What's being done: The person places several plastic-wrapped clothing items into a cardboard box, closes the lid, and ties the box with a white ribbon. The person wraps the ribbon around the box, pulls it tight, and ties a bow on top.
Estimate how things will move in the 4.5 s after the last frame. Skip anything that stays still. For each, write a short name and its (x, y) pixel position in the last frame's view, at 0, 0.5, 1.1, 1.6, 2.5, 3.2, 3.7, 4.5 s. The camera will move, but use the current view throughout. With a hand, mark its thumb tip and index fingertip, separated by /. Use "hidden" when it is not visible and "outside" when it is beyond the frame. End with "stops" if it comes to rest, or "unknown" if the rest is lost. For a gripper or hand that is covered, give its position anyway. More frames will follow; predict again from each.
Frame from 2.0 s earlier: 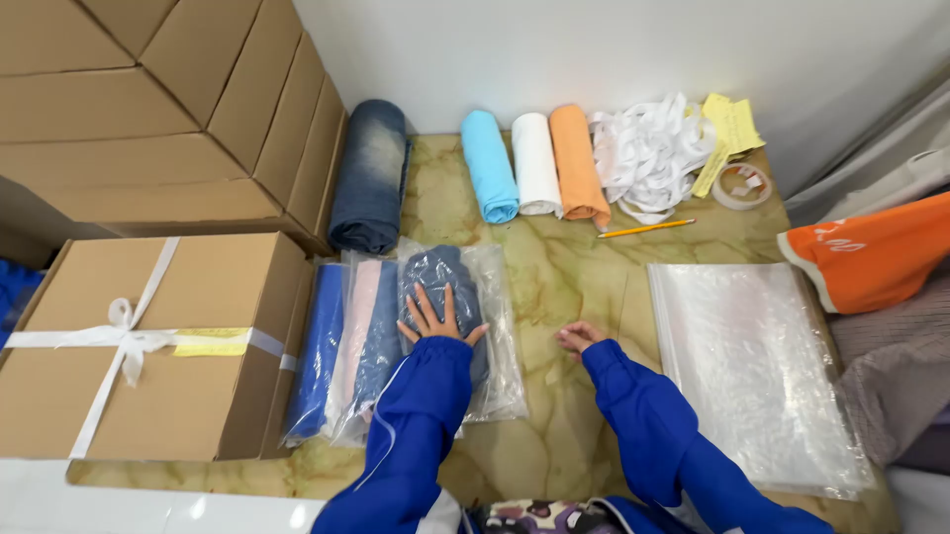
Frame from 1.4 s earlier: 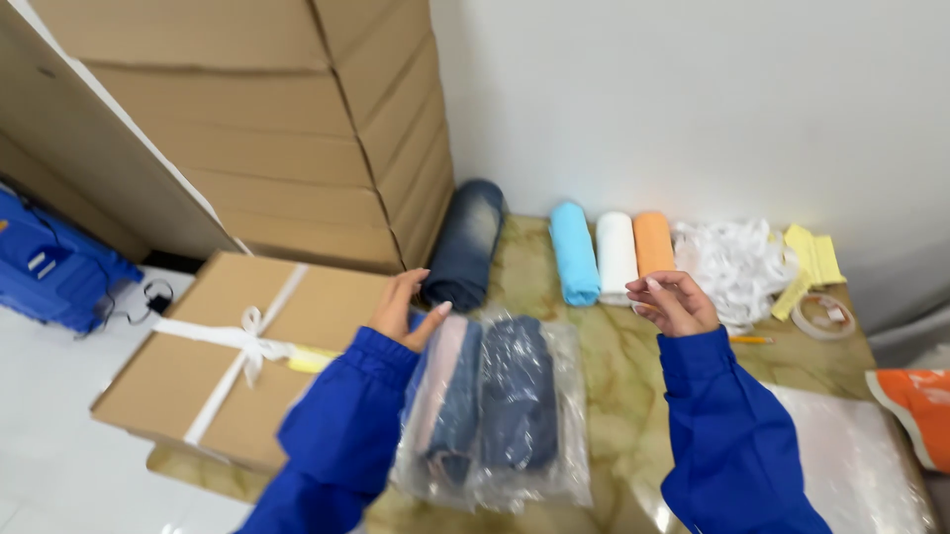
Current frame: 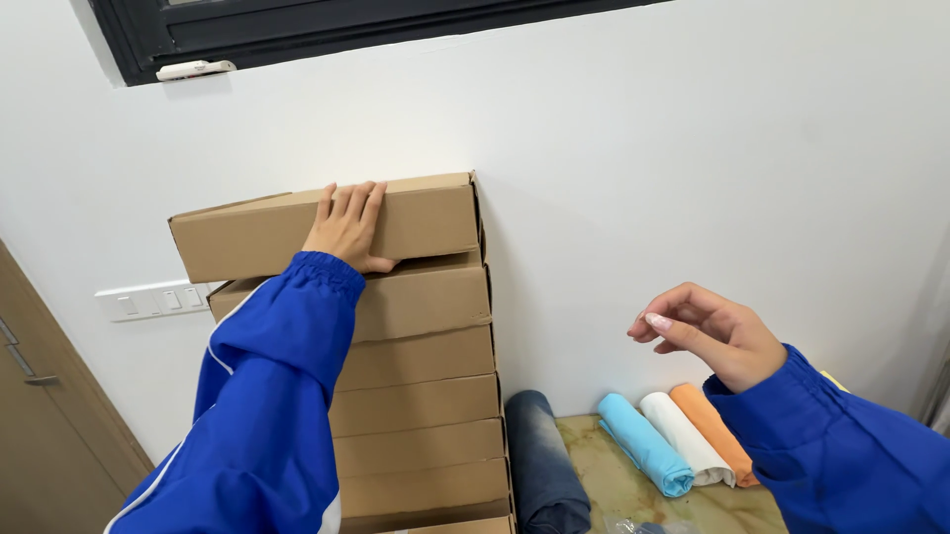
brown cardboard mailer box: (327, 227) (371, 174) (802, 333) outside outside outside (908, 480) (835, 473)
left hand: (390, 266)/(380, 182) (431, 261)/(430, 222) (796, 458)/(821, 451) outside outside (863, 390)/(862, 379) (780, 346)/(782, 315) (721, 460)/(703, 435)
right hand: (658, 321)/(649, 326) (715, 327)/(695, 295) outside outside outside outside outside outside

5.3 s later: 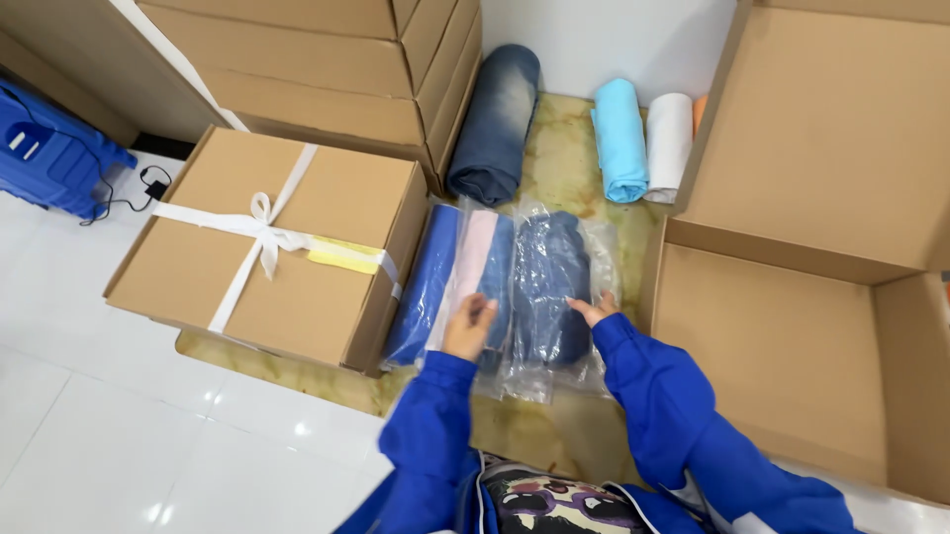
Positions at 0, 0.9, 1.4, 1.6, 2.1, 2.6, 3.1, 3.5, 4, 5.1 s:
bagged dark blue denim garment: (552, 294) (646, 291) (702, 325) (690, 318) (708, 307) (708, 307) (708, 307) (708, 307) (728, 313) (706, 297)
bagged pink and blue garment: (484, 274) (484, 274) (484, 274) (484, 274) (499, 277) (513, 281) (745, 361) (767, 331) (793, 332) (812, 330)
bagged royal blue and white garment: (426, 285) (426, 285) (426, 285) (426, 285) (426, 285) (426, 285) (426, 285) (426, 285) (426, 285) (475, 283)
left hand: (494, 302)/(483, 296) (621, 258)/(581, 274) (684, 305)/(652, 295) (654, 290)/(642, 282) (492, 287)/(449, 271) (511, 289)/(471, 279) (738, 379)/(695, 346) (757, 349)/(727, 315) (698, 316)/(702, 312) (476, 306)/(439, 280)
right hand: (567, 298)/(600, 288) (691, 287)/(700, 274) (730, 308)/(739, 304) (702, 306)/(726, 309) (565, 297)/(569, 285) (537, 290)/(544, 283) (793, 377)/(805, 361) (802, 331)/(813, 327) (739, 322)/(750, 295) (506, 314)/(515, 313)

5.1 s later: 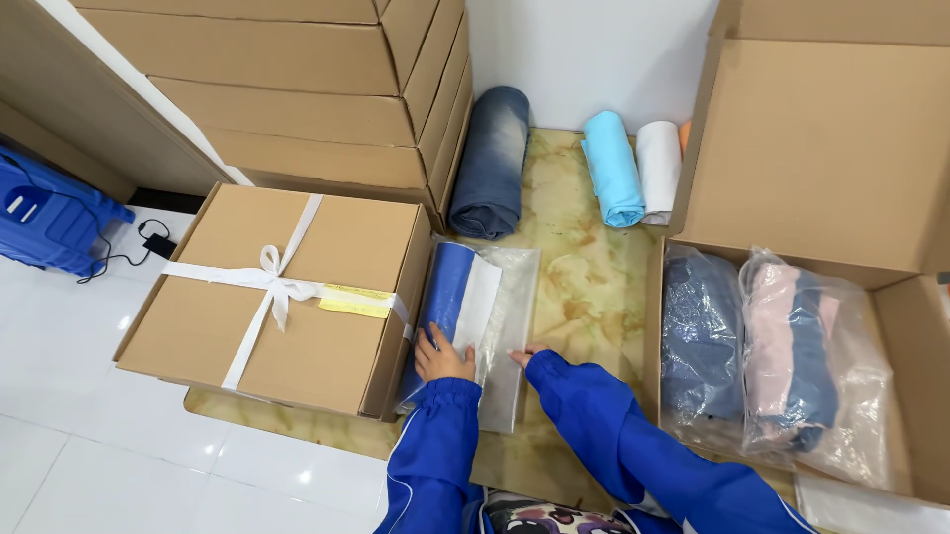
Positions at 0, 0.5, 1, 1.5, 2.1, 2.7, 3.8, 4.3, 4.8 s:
brown cardboard mailer box: (816, 252) (816, 252) (816, 252) (816, 252) (816, 252) (816, 252) (798, 255) (690, 271) (609, 268)
bagged royal blue and white garment: (468, 323) (580, 343) (868, 397) (884, 379) (868, 354) (846, 353) (662, 371) stops
left hand: (470, 347)/(430, 324) (529, 327)/(552, 344) (724, 324)/(759, 344) (860, 344)/(813, 343) (919, 364)/(821, 346) (868, 365)/(813, 333) (634, 316)/(614, 320) (549, 340)/(538, 353) (485, 323)/(468, 323)
right hand: (503, 350)/(512, 348) (575, 325)/(574, 319) outside/(948, 403) outside (903, 391)/(904, 344) (860, 385)/(878, 351) (902, 385)/(937, 350) (818, 405)/(836, 389) (721, 387)/(734, 377)

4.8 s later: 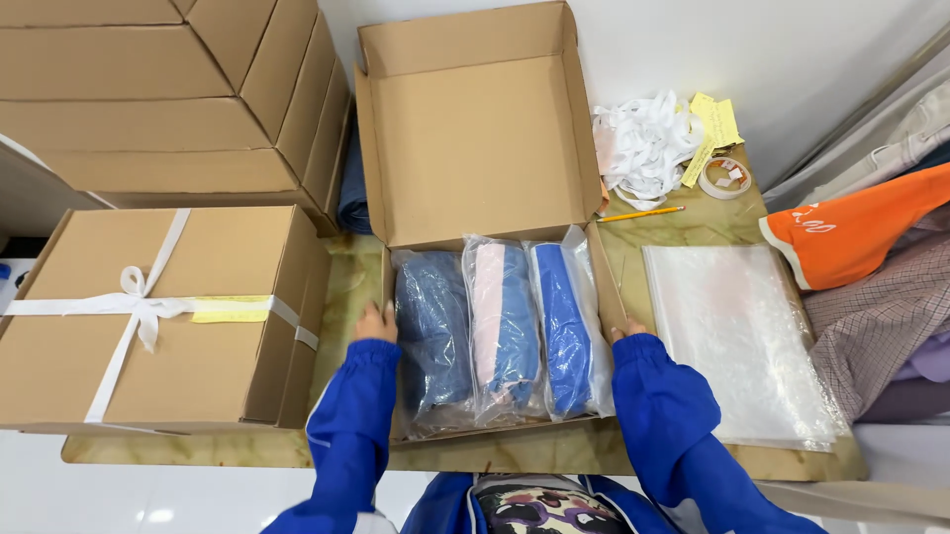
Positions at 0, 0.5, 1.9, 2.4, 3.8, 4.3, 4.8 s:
brown cardboard mailer box: (487, 230) (482, 227) (540, 306) (532, 331) (532, 346) (526, 338) (524, 331)
left hand: (391, 303)/(377, 307) (378, 207)/(377, 223) (390, 309)/(392, 304) (418, 322)/(392, 320) (420, 389)/(395, 404) (426, 378)/(401, 358) (536, 357)/(512, 322)
right hand: (613, 328)/(625, 318) (608, 321)/(620, 312) (695, 253)/(665, 243) (631, 295)/(642, 267) (647, 373)/(665, 346) (614, 360)/(613, 327) (562, 346)/(565, 306)

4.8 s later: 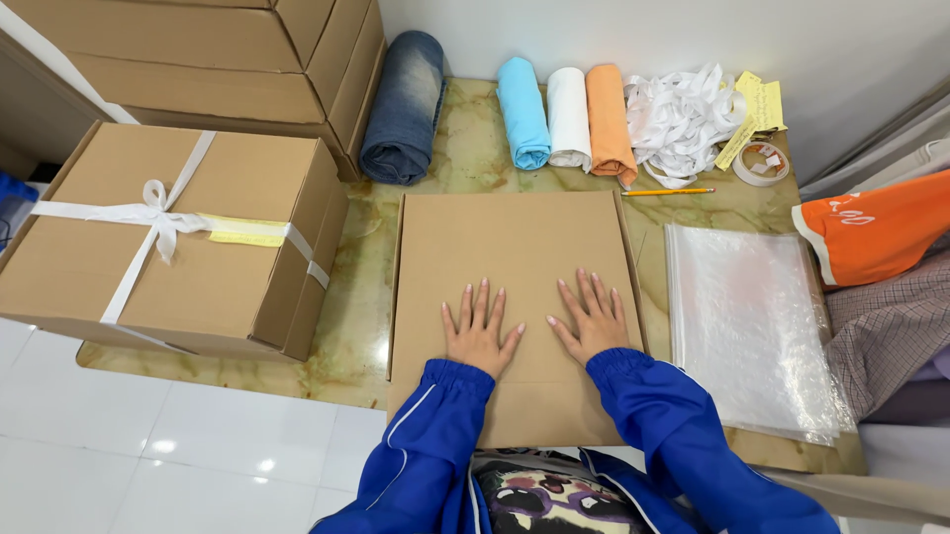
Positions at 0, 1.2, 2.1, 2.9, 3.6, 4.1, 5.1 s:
brown cardboard mailer box: (515, 304) (516, 289) (512, 272) (520, 261) stops
left hand: (522, 328)/(503, 292) (393, 361)/(386, 362) (390, 331)/(375, 328) (582, 242)/(567, 217) (592, 164)/(589, 169) (583, 169)/(584, 169) (402, 170)/(410, 180)
right hand: (550, 322)/(559, 284) (623, 394)/(655, 368) (603, 372)/(628, 334) (730, 237)/(720, 234) (654, 148)/(655, 141) (702, 122)/(690, 108) (738, 180)/(736, 173)

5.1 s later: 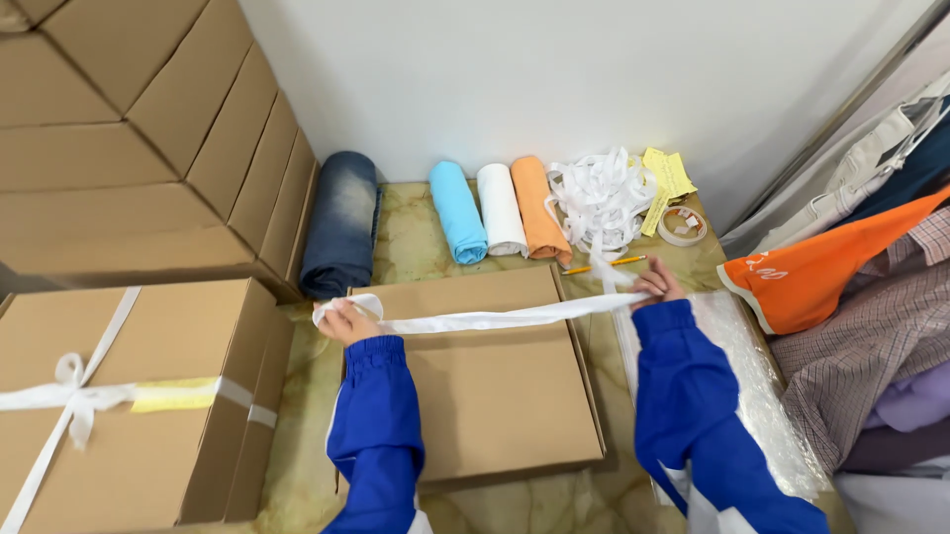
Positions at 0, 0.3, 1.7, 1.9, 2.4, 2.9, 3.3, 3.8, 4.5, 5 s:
white ribbon: (482, 319) (501, 338) outside outside outside outside outside outside outside outside
left hand: (337, 299)/(347, 306) (478, 303)/(456, 305) outside outside outside outside outside outside outside outside
right hand: (658, 260)/(655, 254) (565, 319)/(548, 317) outside/(592, 508) outside outside outside outside outside outside outside

